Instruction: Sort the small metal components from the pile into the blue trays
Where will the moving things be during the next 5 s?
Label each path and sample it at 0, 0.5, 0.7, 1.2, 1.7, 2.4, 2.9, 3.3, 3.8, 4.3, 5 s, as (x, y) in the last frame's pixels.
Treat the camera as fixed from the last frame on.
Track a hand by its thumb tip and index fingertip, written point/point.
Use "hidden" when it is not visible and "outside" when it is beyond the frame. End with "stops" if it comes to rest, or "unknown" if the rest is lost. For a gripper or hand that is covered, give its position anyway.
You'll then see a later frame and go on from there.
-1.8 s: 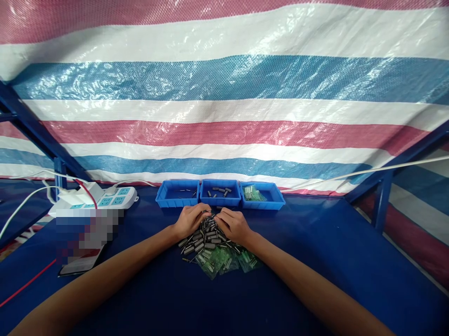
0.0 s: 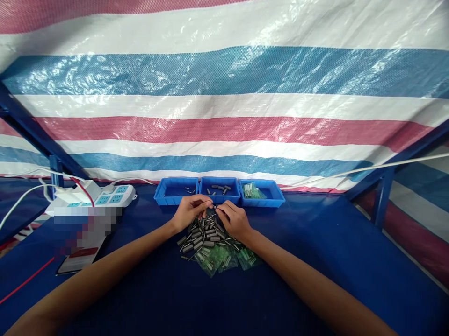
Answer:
left hand: (210, 203)/(212, 204) (209, 210)/(210, 209) (210, 211)/(209, 210) (210, 210)/(209, 208) (210, 210)/(208, 208) (201, 206)/(208, 206) (205, 209)/(209, 202) (208, 212)/(209, 205) (209, 212)/(199, 220) (209, 213)/(212, 210) (207, 212)/(212, 206)

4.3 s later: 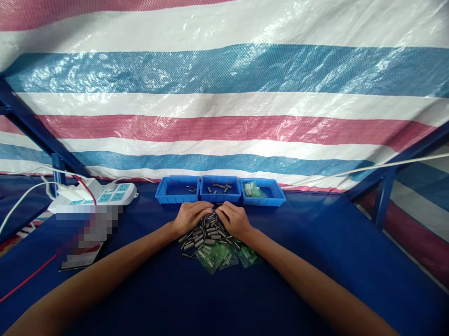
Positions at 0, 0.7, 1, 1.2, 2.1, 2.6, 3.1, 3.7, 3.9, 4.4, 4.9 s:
right hand: (218, 211)/(217, 214) (219, 211)/(215, 210) (216, 215)/(213, 212) (218, 213)/(216, 215) (216, 215)/(218, 220) (217, 214)/(219, 220) (217, 213)/(221, 221) (218, 212)/(212, 200) (218, 212)/(212, 209) (218, 214)/(216, 216) (218, 213)/(221, 222)

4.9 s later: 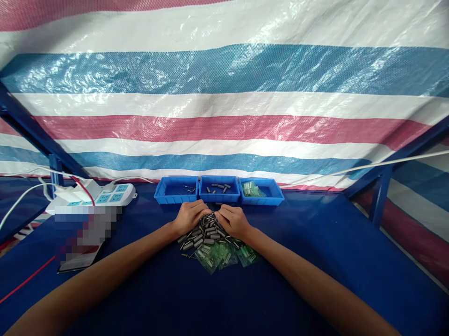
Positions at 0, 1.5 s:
small metal pin: (213, 212) (200, 191)
left hand: (210, 210)/(207, 213) (201, 193)/(199, 193)

